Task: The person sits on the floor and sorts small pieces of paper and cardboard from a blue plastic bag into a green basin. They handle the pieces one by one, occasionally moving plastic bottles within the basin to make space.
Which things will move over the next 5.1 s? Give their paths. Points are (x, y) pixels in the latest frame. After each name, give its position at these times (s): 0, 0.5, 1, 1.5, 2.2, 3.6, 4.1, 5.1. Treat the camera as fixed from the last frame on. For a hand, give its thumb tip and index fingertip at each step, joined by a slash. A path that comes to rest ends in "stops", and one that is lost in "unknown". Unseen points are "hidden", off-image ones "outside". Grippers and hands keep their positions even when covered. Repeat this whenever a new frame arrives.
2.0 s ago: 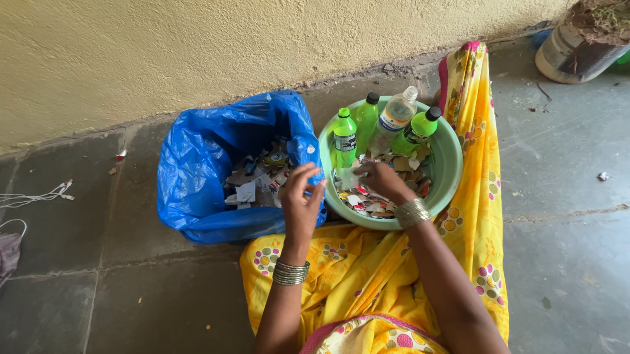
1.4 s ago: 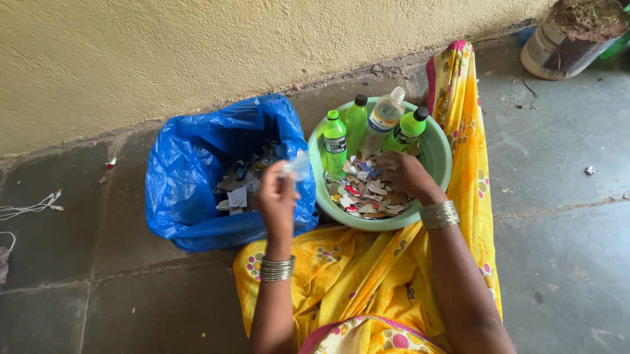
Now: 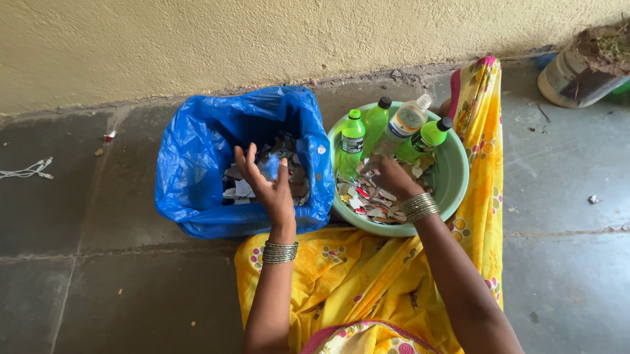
small grey card scrap: hidden (351, 189) (347, 182) (261, 136) hidden hidden hidden hidden
white square paper piece: hidden hidden hidden hidden hidden (369, 186) (373, 189) (349, 179)
left hand: (287, 159)/(258, 145) (335, 178)/(326, 166) (348, 192)/(343, 184) (297, 158)/(267, 141) (301, 158)/(285, 145) (308, 160)/(309, 163) (303, 159)/(308, 164) (338, 185)/(339, 171)
right hand: (369, 176)/(358, 170) (369, 195)/(359, 185) (353, 191)/(361, 181) (374, 182)/(367, 180) (402, 205)/(405, 205) (385, 175)/(381, 164) (390, 185)/(385, 168) (378, 182)/(370, 165)

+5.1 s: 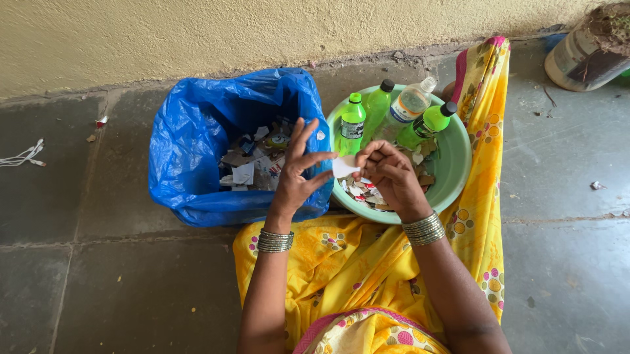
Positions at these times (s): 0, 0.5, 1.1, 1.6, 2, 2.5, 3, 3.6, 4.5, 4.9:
white paper scrap: hidden hidden (346, 160) (325, 153) (291, 157) hidden hidden hidden hidden hidden
bunch of paper and cardboard scraps: hidden hidden hidden hidden hidden hidden hidden (371, 155) (368, 155) (358, 166)
left hand: (333, 172)/(335, 157) (289, 146)/(270, 129) (322, 154)/(314, 148) (315, 152)/(309, 154) (279, 145)/(266, 132) (279, 143)/(263, 130) (284, 143)/(274, 134) (345, 177)/(334, 167) (342, 168)/(332, 152) (337, 164)/(333, 163)
right hand: (374, 169)/(367, 152) (363, 168)/(356, 160) (371, 164)/(364, 157) (363, 160)/(355, 153) (366, 162)/(358, 154) (353, 196)/(347, 159) (365, 169)/(369, 170) (369, 169)/(367, 163) (365, 169)/(360, 162) (359, 182)/(356, 170)

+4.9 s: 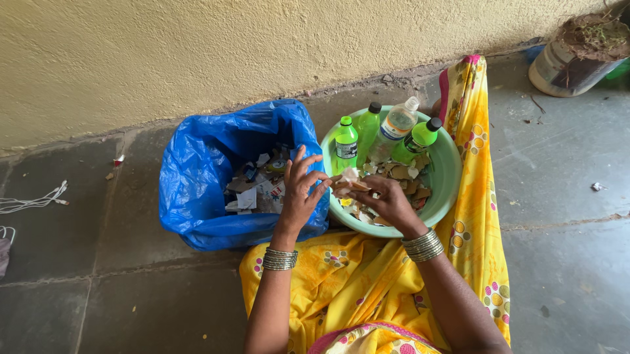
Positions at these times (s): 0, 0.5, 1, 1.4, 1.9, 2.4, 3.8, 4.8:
bunch of paper and cardboard scraps: (350, 182) (377, 165) (353, 191) hidden hidden hidden (358, 185) (356, 169)
red and tan cardboard piece: (340, 185) (261, 175) (268, 188) stops
small cream cardboard scrap: hidden hidden hidden (344, 197) (345, 196) (290, 165) (304, 170) (285, 187)
left hand: (330, 182)/(326, 182) (272, 168)/(256, 162) (341, 199)/(342, 186) (341, 203)/(340, 194) (341, 202)/(337, 196) (292, 170)/(284, 166) (306, 170)/(300, 170) (348, 209)/(337, 201)
right hand: (353, 197)/(349, 186) (375, 183)/(372, 175) (354, 200)/(357, 193) (348, 206)/(353, 200) (350, 203)/(357, 201) (365, 194)/(371, 187) (365, 193)/(359, 184) (363, 176)/(356, 172)

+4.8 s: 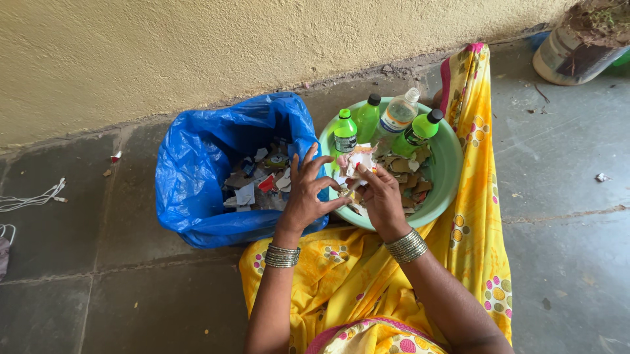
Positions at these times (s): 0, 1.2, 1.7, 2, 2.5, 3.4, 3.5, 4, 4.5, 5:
bunch of paper and cardboard scraps: (356, 162) (381, 152) (356, 166) (344, 171) (340, 173) (352, 171) (359, 168) (374, 163) (375, 161) (370, 165)
white printed card piece: hidden hidden hidden hidden hidden (335, 179) (338, 178) (283, 162) hidden hidden
thin pink strip: hidden hidden hidden hidden hidden hidden hidden (328, 167) (324, 168) (314, 173)
left hand: (348, 203)/(337, 195) (302, 164)/(261, 144) (337, 185)/(332, 174) (341, 192)/(338, 176) (336, 186)/(334, 174) (331, 183)/(331, 178) (327, 181)/(329, 177) (274, 163)/(281, 166) (281, 161)/(269, 152) (313, 168)/(312, 172)
right hand: (364, 169)/(356, 165) (389, 158)/(382, 153) (362, 174)/(360, 170) (350, 185)/(352, 174) (344, 190)/(344, 176) (354, 180)/(354, 171) (361, 176)/(358, 167) (373, 167)/(368, 164) (374, 167)/(368, 167) (371, 170)/(364, 169)

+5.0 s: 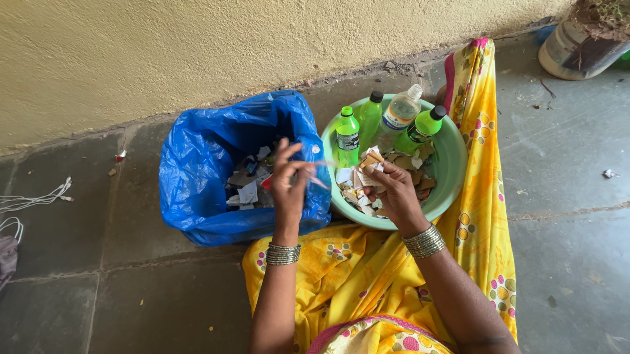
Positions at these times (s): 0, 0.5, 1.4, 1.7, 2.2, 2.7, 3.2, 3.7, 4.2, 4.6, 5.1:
bunch of paper and cardboard scraps: (370, 163) (347, 181) (352, 180) (349, 178) (357, 171) (348, 175) (354, 171) (294, 164) hidden hidden hidden
small white card scrap: hidden hidden hidden (335, 181) (277, 160) hidden hidden hidden hidden hidden hidden
red-backed card scrap: hidden hidden hidden hidden hidden (338, 175) (255, 141) hidden hidden hidden hidden
left hand: (313, 167)/(312, 172) (334, 182)/(325, 159) (337, 179)/(327, 175) (337, 182)/(329, 184) (285, 163)/(274, 158) (337, 178)/(330, 183) (293, 164)/(267, 153) (295, 166)/(285, 162) (283, 171)/(265, 153) (294, 165)/(285, 154) (344, 184)/(339, 171)
right hand: (370, 169)/(364, 167) (351, 188)/(346, 180) (357, 178)/(348, 174) (355, 180)/(350, 178) (365, 174)/(364, 167) (358, 177)/(355, 169) (366, 172)/(363, 166) (374, 165)/(367, 157) (346, 181)/(344, 164) (360, 188)/(354, 182) (348, 188)/(345, 177)

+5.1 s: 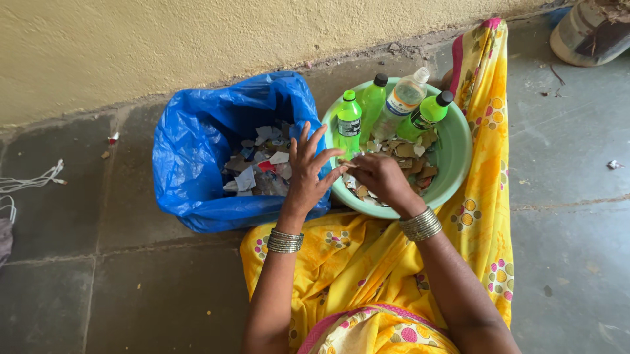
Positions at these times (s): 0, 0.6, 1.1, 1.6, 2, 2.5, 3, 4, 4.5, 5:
torn tan and white cardboard piece: (346, 163) (336, 158) (325, 150) (307, 143) (284, 148) (283, 152) stops
crumpled white paper scrap: hidden hidden hidden hidden hidden hidden hidden (390, 154) (365, 171) (338, 147)
left hand: (346, 169)/(341, 156) (333, 158)/(329, 160) (319, 150)/(317, 149) (294, 145)/(297, 144) (272, 148)/(274, 146) (276, 147)/(269, 149) (387, 215)/(383, 211) (239, 205)/(234, 214) (383, 173)/(381, 157) (342, 153)/(351, 148)
right hand: (350, 174)/(347, 162) (369, 165)/(373, 160) (365, 166)/(367, 160) (365, 166)/(366, 162) (367, 168)/(369, 164) (370, 168)/(370, 163) (384, 156)/(380, 156) (390, 153)/(379, 156) (371, 185)/(365, 160) (378, 167)/(379, 144)

